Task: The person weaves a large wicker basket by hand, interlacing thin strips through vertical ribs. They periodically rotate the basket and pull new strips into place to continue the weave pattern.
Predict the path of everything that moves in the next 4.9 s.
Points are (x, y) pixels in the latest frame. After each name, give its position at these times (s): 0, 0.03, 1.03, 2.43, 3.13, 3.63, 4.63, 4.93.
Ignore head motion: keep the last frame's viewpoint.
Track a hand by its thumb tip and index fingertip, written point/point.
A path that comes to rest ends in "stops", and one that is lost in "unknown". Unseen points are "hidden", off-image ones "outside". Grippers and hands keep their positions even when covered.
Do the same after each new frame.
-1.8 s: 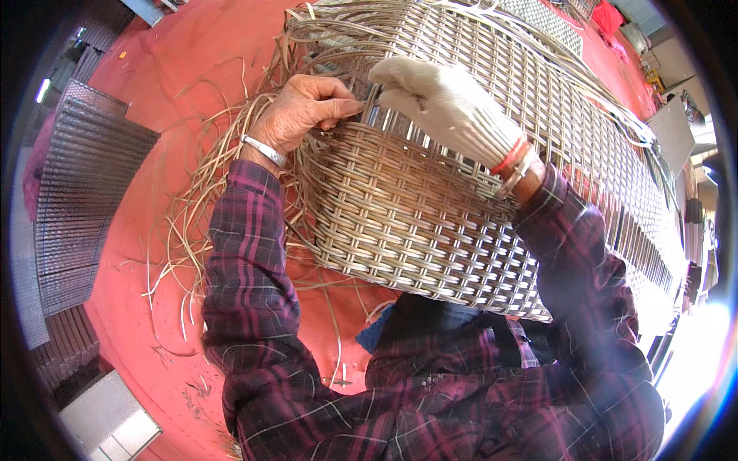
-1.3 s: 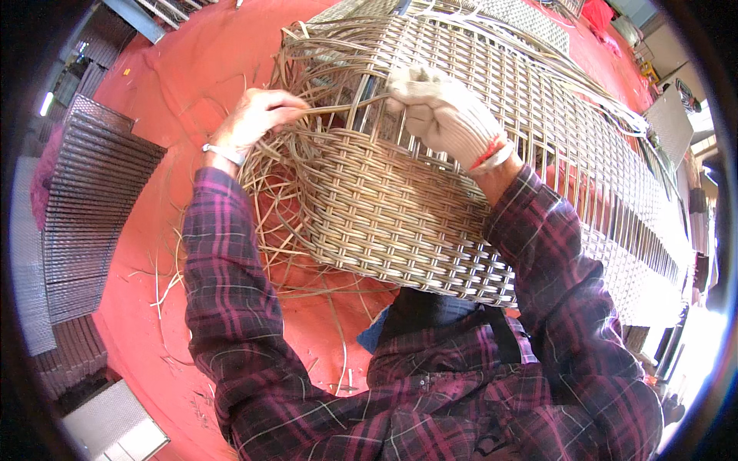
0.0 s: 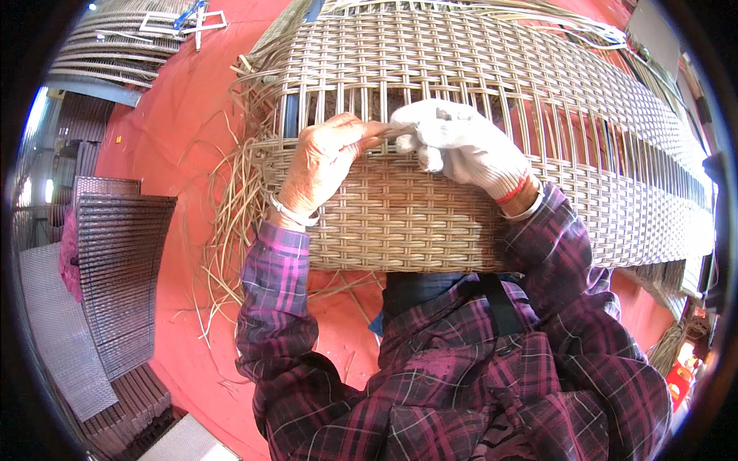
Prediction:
thin brown wicker strip: (394, 128) (392, 131) (316, 126) (350, 122) (391, 113) (391, 116) (411, 130) (410, 122)
left hand: (360, 139)/(382, 127) (359, 140)/(381, 128) (299, 128)/(299, 128) (336, 125)/(337, 122) (378, 128)/(376, 123) (379, 120)/(378, 118) (399, 139)/(400, 139) (396, 130)/(397, 130)
right hand: (426, 127)/(395, 118) (422, 130)/(395, 122) (335, 133)/(339, 128) (367, 123)/(350, 102) (422, 118)/(409, 87) (410, 114)/(392, 90) (433, 123)/(420, 83) (429, 130)/(412, 89)

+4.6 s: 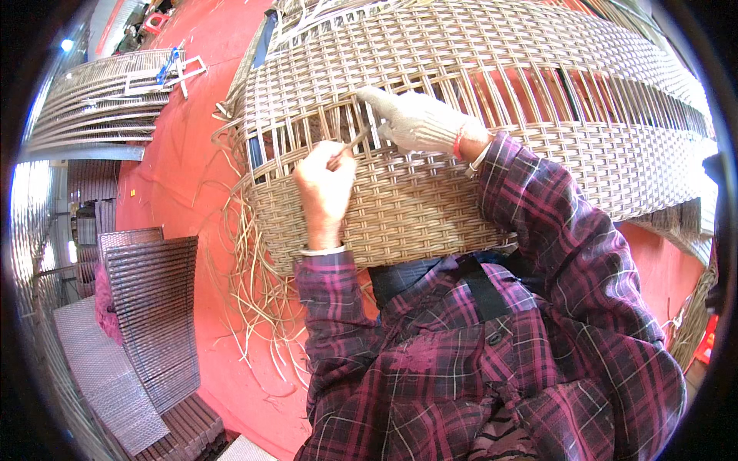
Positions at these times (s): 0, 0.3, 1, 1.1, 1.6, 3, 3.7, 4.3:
thin brown wicker strip: (359, 138) (358, 131) (363, 131) (367, 128) (440, 112) (444, 106) (457, 102) (462, 105)
left hand: (349, 150)/(349, 150) (346, 142)/(347, 141) (351, 134)/(349, 133) (355, 130)/(352, 127) (411, 117)/(411, 106) (431, 116)/(431, 110) (437, 111)/(435, 103) (454, 115)/(448, 111)
right hand: (380, 125)/(358, 92) (377, 133)/(354, 100) (375, 130)/(351, 103) (372, 128)/(352, 105) (477, 105)/(458, 91) (472, 109)/(453, 78) (484, 93)/(467, 76) (490, 110)/(470, 71)

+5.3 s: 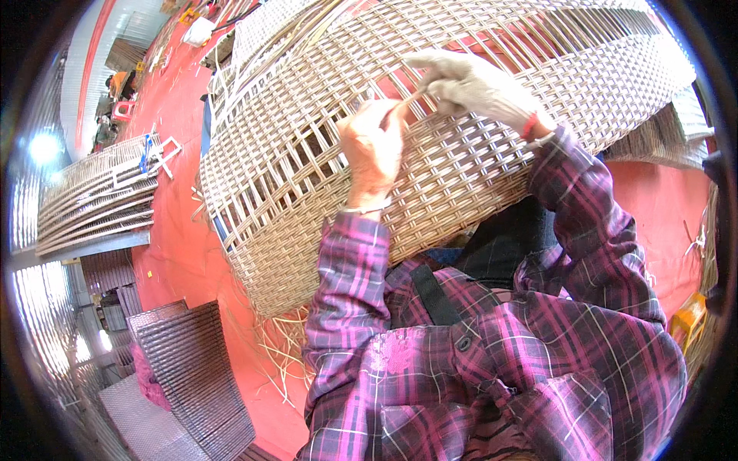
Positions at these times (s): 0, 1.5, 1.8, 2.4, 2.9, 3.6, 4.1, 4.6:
thin brown wicker strip: (413, 98) (429, 99) (434, 85) (488, 55) (457, 74) (484, 50) (494, 60) (546, 42)
left hand: (401, 109)/(399, 106) (419, 100)/(414, 107) (425, 90)/(423, 92) (469, 65)/(468, 69) (449, 77)/(443, 81) (474, 58)/(471, 61) (487, 62)/(481, 63) (533, 47)/(529, 46)
right hand: (432, 91)/(409, 64) (435, 101)/(433, 86) (445, 81)/(443, 78) (504, 46)/(490, 38) (470, 78)/(465, 74) (507, 56)/(498, 45) (506, 54)/(497, 49) (556, 24)/(543, 16)

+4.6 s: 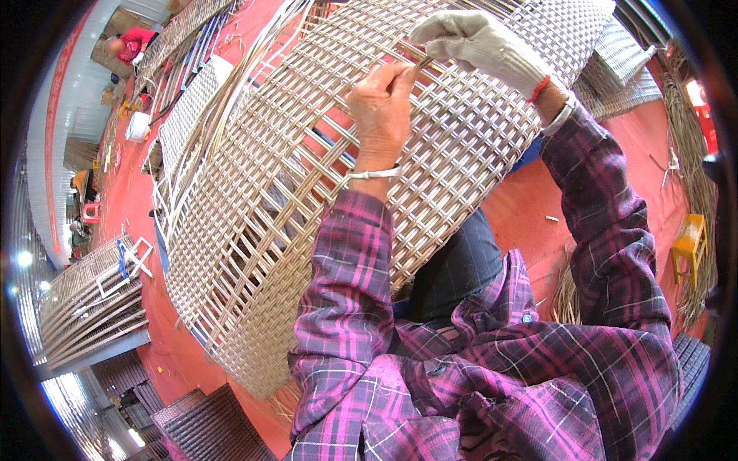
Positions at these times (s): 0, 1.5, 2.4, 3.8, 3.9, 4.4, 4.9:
large woven wicker basket: (348, 138) (348, 138) (348, 138) (348, 138) (348, 138) (348, 138) (336, 169)
thin brown wicker strip: (422, 63) (405, 62) (457, 31) (432, 49) (432, 49) (493, 39) hidden
left hand: (410, 75)/(407, 75) (404, 74)/(397, 77) (443, 40)/(437, 42) (431, 52)/(427, 56) (432, 57)/(427, 54) (441, 75)/(434, 59) (385, 271)/(384, 248)
right hand: (423, 40)/(410, 35) (426, 71)/(416, 59) outside (431, 40)/(425, 36) (426, 23)/(422, 19) (517, 10)/(514, 8) (476, 22)/(473, 11)

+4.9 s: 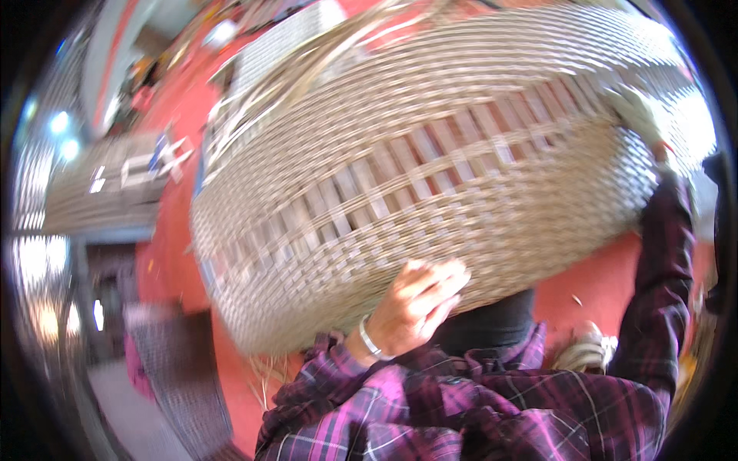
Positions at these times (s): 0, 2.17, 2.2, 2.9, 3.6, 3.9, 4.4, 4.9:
large woven wicker basket: (415, 161) (598, 188) (598, 188) (588, 171) stops
thin brown wicker strip: hidden (662, 238) (661, 238) (687, 218) (689, 221) (687, 239) (688, 241) (631, 196)
left hand: (447, 301)/(459, 281) (630, 243)/(645, 222) (631, 236)/(643, 216) (661, 215)/(673, 203) (672, 227)/(672, 212) (672, 242)/(674, 228) (680, 249)/(683, 239) (616, 196)/(610, 197)
right hand: (610, 93)/(611, 80) (681, 247)/(680, 238) (680, 250)/(680, 239) (696, 255)/(685, 223) (709, 227)/(698, 222) (707, 243)/(698, 233) (693, 246)/(689, 238) (648, 185)/(635, 167)

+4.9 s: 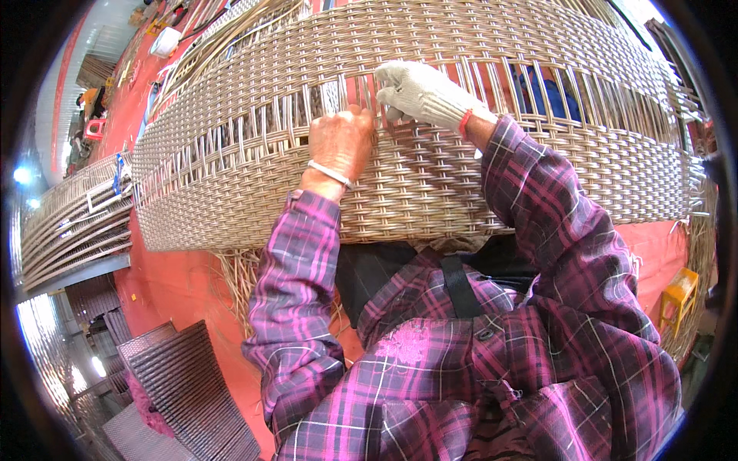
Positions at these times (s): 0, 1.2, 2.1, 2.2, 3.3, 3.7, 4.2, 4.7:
thin brown wicker strip: (378, 112) (410, 96) (391, 103) (391, 101) (428, 98) (449, 93) (576, 105) (445, 82)
left hand: (359, 118)/(355, 122) (380, 97)/(383, 86) (381, 103)/(376, 107) (384, 102)/(378, 104) (423, 93)/(417, 91) (425, 95)/(424, 89) (554, 106)/(561, 96) (434, 91)/(433, 84)
right hand: (381, 94)/(376, 86) (446, 84)/(439, 79) (400, 107)/(404, 102) (399, 99)/(398, 96) (433, 100)/(437, 102) (481, 90)/(480, 90) (596, 109)/(592, 106) (483, 98)/(474, 73)

